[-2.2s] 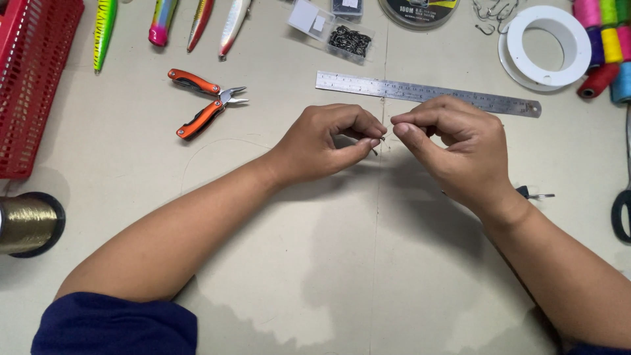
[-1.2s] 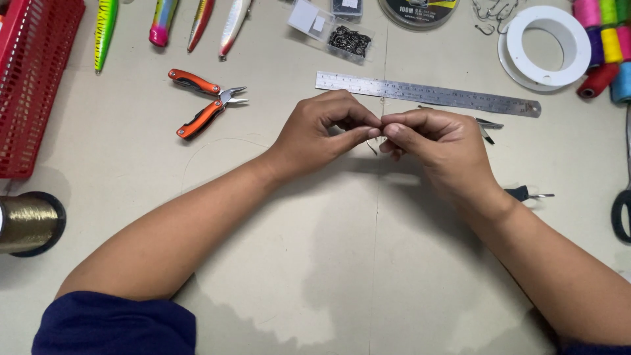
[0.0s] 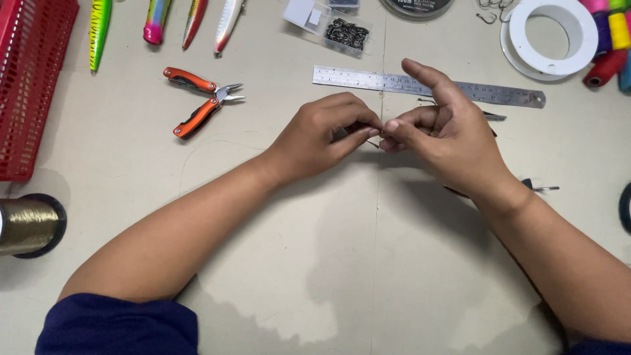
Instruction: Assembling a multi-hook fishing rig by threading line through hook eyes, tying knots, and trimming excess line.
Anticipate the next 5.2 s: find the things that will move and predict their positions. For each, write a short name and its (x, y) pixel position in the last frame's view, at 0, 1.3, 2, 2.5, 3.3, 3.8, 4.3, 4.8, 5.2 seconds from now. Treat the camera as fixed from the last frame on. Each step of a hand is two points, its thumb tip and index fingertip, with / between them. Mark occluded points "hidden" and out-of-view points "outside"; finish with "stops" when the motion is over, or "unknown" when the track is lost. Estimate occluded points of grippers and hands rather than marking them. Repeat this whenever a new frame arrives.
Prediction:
small dark fishing hook: (381, 131) (362, 110) (361, 109) (367, 112) (373, 123) (377, 127) stops
left hand: (375, 131)/(380, 127) (367, 113)/(369, 111) (365, 113)/(366, 110) (365, 113)/(369, 111) (376, 133)/(383, 112) (376, 131)/(378, 127) (373, 131)/(375, 129) (369, 135)/(371, 128) (373, 136)/(387, 122)
right hand: (390, 125)/(405, 65) (390, 119)/(394, 114) (394, 139)/(397, 144) (399, 128)/(399, 123) (388, 127)/(390, 127) (384, 129)/(389, 130) (387, 129)/(392, 133) stops

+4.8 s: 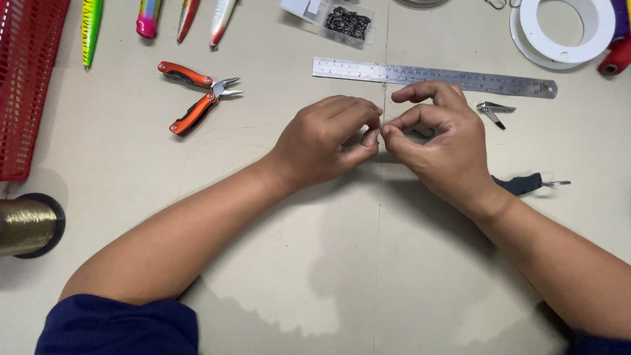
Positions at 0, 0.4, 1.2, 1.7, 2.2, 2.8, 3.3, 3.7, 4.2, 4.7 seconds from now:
small dark fishing hook: (379, 129) (380, 126) (372, 105) (373, 110) (372, 112) (374, 109) (377, 117) (383, 121) (376, 117) (372, 102)
left hand: (371, 131)/(373, 124) (375, 131)/(390, 117) (370, 108)/(368, 110) (370, 113)/(369, 114) (369, 114)/(369, 114) (371, 112)/(369, 109) (369, 117)/(372, 117) (376, 127)/(381, 122) (367, 117)/(369, 119) (369, 105)/(368, 103)
right hand: (389, 126)/(390, 131) (391, 125)/(394, 131) (428, 100)/(425, 89) (401, 111)/(415, 78) (395, 114)/(399, 109) (391, 118)/(397, 115) (402, 106)/(400, 105) (387, 120)/(390, 115) (405, 104)/(407, 97) (410, 109)/(426, 100)

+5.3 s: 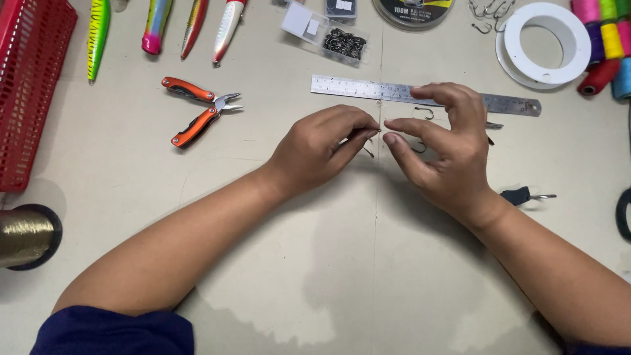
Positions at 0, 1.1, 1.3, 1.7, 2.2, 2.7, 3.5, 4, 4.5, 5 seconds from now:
left hand: (371, 133)/(372, 130) (373, 136)/(376, 134) (373, 137)/(376, 134) (373, 140)/(390, 127) (376, 140)/(377, 138) (368, 128)/(369, 125) (372, 136)/(372, 134) (371, 135)/(372, 132) (368, 131)/(369, 128) (367, 130)/(367, 128)
right hand: (387, 130)/(390, 123) (385, 137)/(386, 133) (385, 137)/(385, 133) (388, 138)/(390, 141) (387, 140)/(388, 141) (380, 136)/(388, 133) (386, 130)/(393, 135) (392, 127)/(393, 120) (396, 123)/(394, 119) (398, 125)/(404, 107)

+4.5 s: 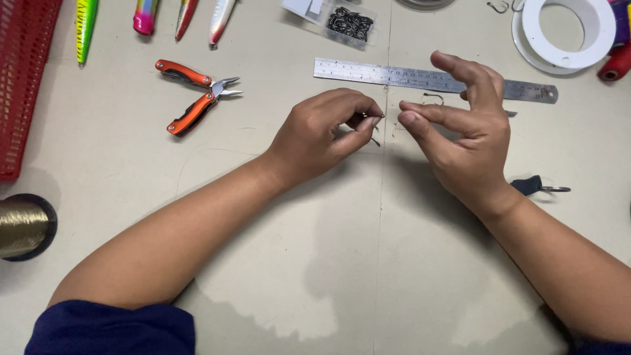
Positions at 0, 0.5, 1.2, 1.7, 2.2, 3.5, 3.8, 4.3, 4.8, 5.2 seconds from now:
small dark fishing hook: (378, 116) (376, 115) (387, 130) (387, 132) (389, 130) (385, 121) (380, 119) (375, 110) (381, 114) (378, 109)
thin clear fishing line: (212, 149) (210, 149) (210, 142) (208, 140) (210, 142) (212, 134) (211, 132) (208, 128) (212, 133) (208, 133)
left hand: (374, 119)/(375, 116) (372, 118)/(373, 116) (382, 130)/(383, 127) (382, 133)/(384, 129) (381, 129)/(382, 126) (376, 122)/(375, 123) (374, 117)/(382, 120) (367, 111)/(368, 110) (374, 119)/(371, 117) (372, 112)/(372, 111)
right hand: (404, 111)/(402, 105) (406, 112)/(413, 93) (394, 127)/(395, 133) (394, 129)/(395, 134) (396, 125)/(396, 133) (387, 123)/(387, 120) (383, 127)/(380, 124) (382, 127)/(380, 113) (376, 123)/(383, 117) (387, 113)/(392, 118)

